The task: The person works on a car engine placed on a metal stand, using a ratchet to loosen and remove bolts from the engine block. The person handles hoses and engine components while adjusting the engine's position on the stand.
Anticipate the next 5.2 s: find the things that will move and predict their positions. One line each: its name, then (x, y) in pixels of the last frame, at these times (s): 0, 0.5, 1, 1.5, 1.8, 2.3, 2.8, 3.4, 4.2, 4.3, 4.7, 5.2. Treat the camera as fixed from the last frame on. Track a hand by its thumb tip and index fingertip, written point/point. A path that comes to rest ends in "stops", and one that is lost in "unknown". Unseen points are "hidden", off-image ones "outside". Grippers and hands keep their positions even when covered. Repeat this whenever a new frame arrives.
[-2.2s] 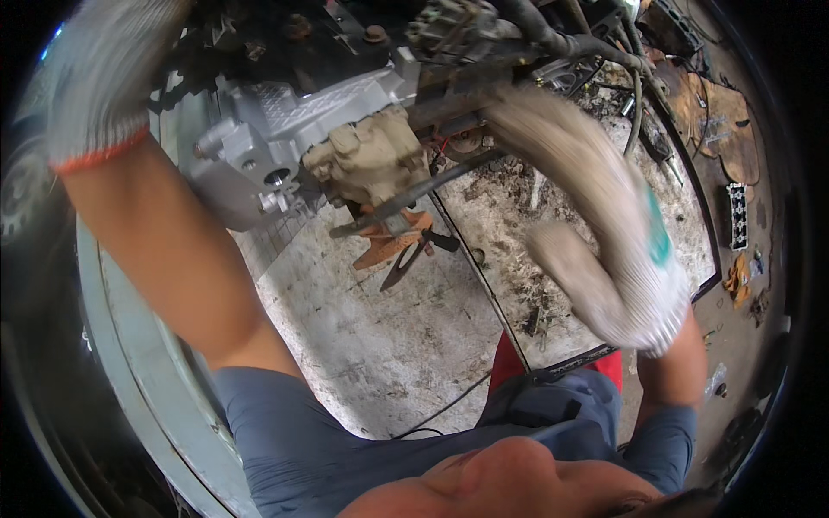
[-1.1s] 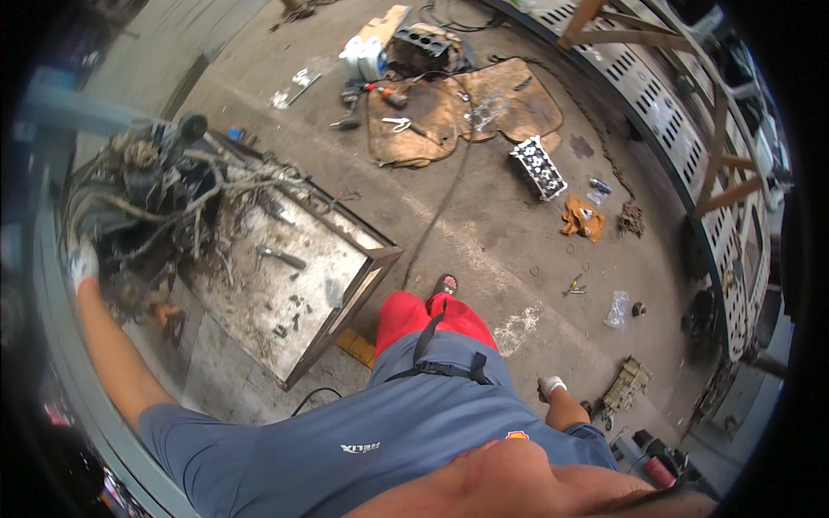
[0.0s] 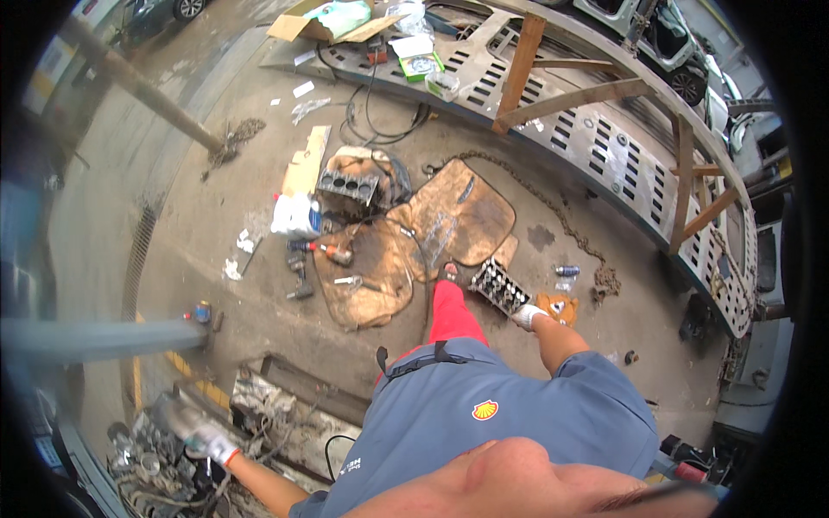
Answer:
left hand: (188, 410)/(170, 404) (349, 303)/(344, 309) (382, 96)/(379, 102) (344, 140)/(336, 152) (380, 88)/(373, 95) (338, 123)/(337, 130) (365, 67)/(364, 73) (402, 78)/(399, 82) (540, 149)/(537, 150) (556, 164)/(554, 163) (606, 243)/(604, 243) (571, 292)/(570, 295)
right hand: (512, 320)/(513, 324) (491, 179)/(491, 182) (527, 185)/(529, 187) (464, 93)/(466, 99) (465, 100)/(463, 104) (498, 145)/(496, 152) (465, 159)/(462, 164) (457, 207)/(451, 212) (435, 223)/(429, 224) (440, 225)/(436, 225) (447, 205)/(447, 202) (420, 331)/(419, 324)

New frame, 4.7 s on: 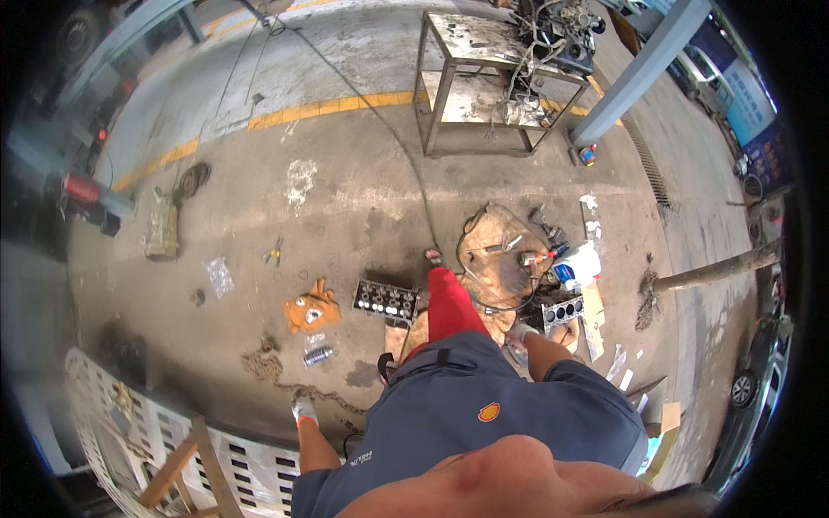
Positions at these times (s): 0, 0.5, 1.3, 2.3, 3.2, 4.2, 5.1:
left hand: (317, 392)/(318, 392) (346, 319)/(343, 318) (403, 97)/(401, 94) (453, 63)/(469, 53) (466, 64)/(480, 56) (473, 65)/(487, 59) (475, 69)/(486, 63)
right hand: (510, 336)/(511, 338) (479, 213)/(479, 221) (512, 261)/(509, 263) (471, 123)/(474, 121) (502, 127)/(504, 128) (470, 111)/(473, 115) (577, 66)/(577, 71)

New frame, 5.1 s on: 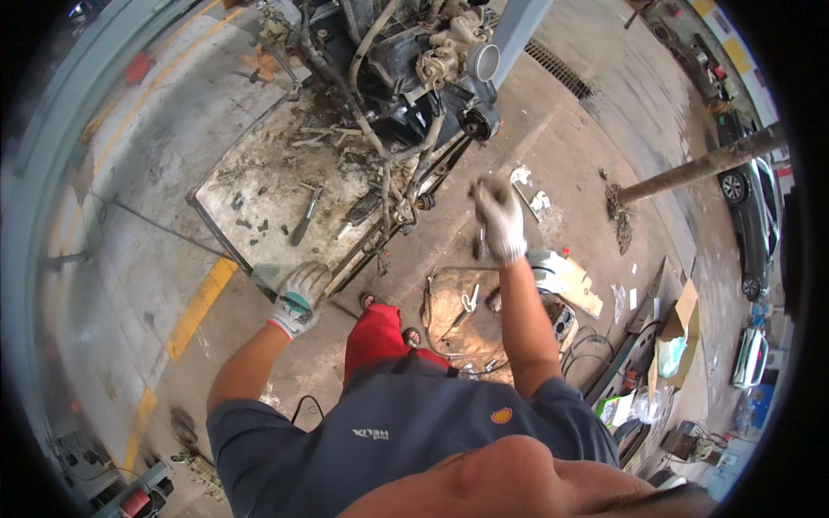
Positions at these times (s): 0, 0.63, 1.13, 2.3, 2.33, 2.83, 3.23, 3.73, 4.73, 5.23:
right hand: (478, 189)/(476, 183) (450, 100)/(453, 96) (456, 99)/(456, 95) (451, 100)/(451, 90) (449, 101)/(449, 89) (445, 84)/(447, 56) (442, 83)/(442, 57) (440, 84)/(441, 63) (420, 94)/(423, 92) (437, 87)/(448, 86)

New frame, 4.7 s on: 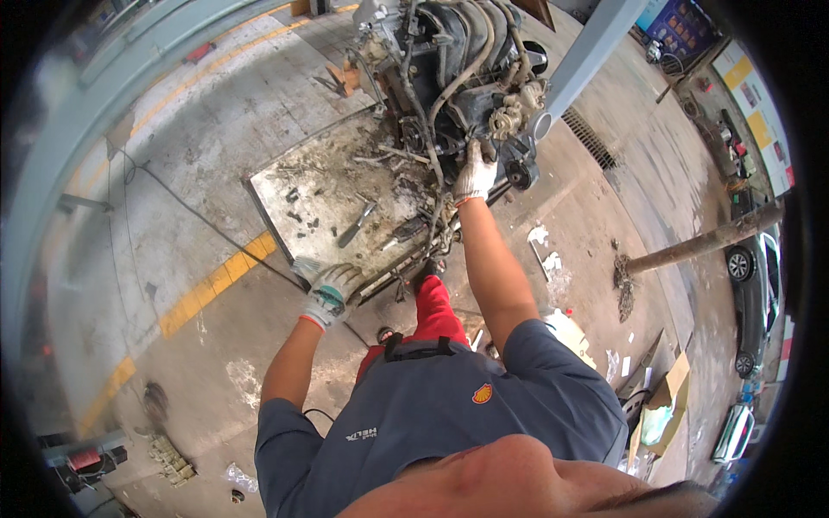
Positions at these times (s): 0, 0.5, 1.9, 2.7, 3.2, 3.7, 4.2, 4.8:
left hand: (358, 296)/(362, 275) (362, 297)/(369, 275) (372, 286)/(368, 268) (374, 289)/(375, 269) (358, 294)/(365, 275) (351, 298)/(357, 280) (346, 296)/(353, 276) (343, 295)/(351, 276)
right hand: (475, 142)/(477, 141) (490, 138)/(497, 140) (480, 108)/(491, 104) (494, 117)/(502, 113) (485, 130)/(498, 129) (462, 138)/(463, 139) (447, 129)/(458, 120) (460, 126)/(463, 118)

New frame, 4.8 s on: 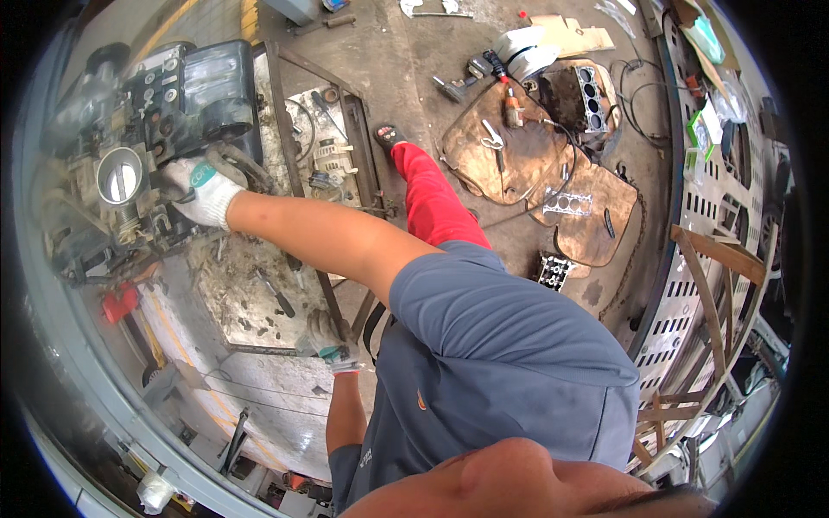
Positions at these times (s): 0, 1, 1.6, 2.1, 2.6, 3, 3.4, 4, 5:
left hand: (341, 320)/(324, 311) (349, 316)/(329, 306) (350, 315)/(332, 305) (351, 312)/(330, 302) (349, 310)/(328, 299) (355, 307)/(334, 297) (350, 302)/(329, 288) (356, 303)/(333, 291) (351, 309)/(330, 296)
right hand: (170, 192)/(164, 180) (188, 155)/(185, 135) (183, 158)/(185, 133) (190, 137)/(187, 109) (210, 111)/(209, 93) (199, 132)/(202, 104) (235, 110)/(232, 81) (204, 113)/(223, 88) (182, 119)/(175, 105)

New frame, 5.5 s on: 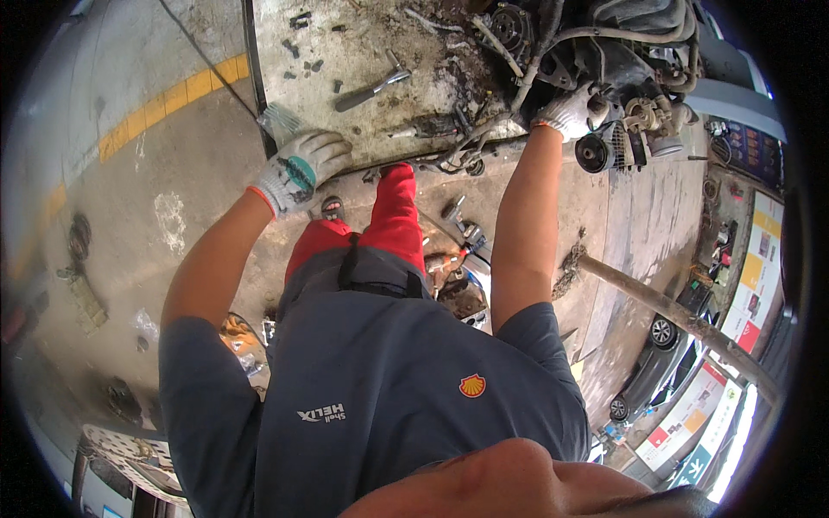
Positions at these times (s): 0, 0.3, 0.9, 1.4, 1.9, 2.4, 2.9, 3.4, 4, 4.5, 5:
ratchet wrench with black handle: (372, 89) (372, 89) (372, 89) (372, 89) (372, 89) (372, 89) (373, 70) (452, 214) hidden hidden (518, 206)
left hand: (326, 185)/(349, 156) (330, 181)/(350, 155) (330, 182)/(347, 156) (327, 181)/(348, 157) (331, 185)/(348, 156) (356, 132)/(360, 104) (381, 74)/(378, 59) (434, 240)/(447, 217) (457, 173)/(450, 178) (448, 118)/(438, 118) (513, 213)/(506, 200)
right hand: (591, 83)/(600, 85) (588, 86)/(600, 86) (588, 80)/(598, 82) (587, 78)/(599, 82) (589, 84)/(601, 85) (563, 137)/(557, 118) (435, 254)/(431, 240) (440, 231)/(433, 217) (491, 253)/(488, 246) (477, 294)/(473, 290) (549, 240)/(536, 230)

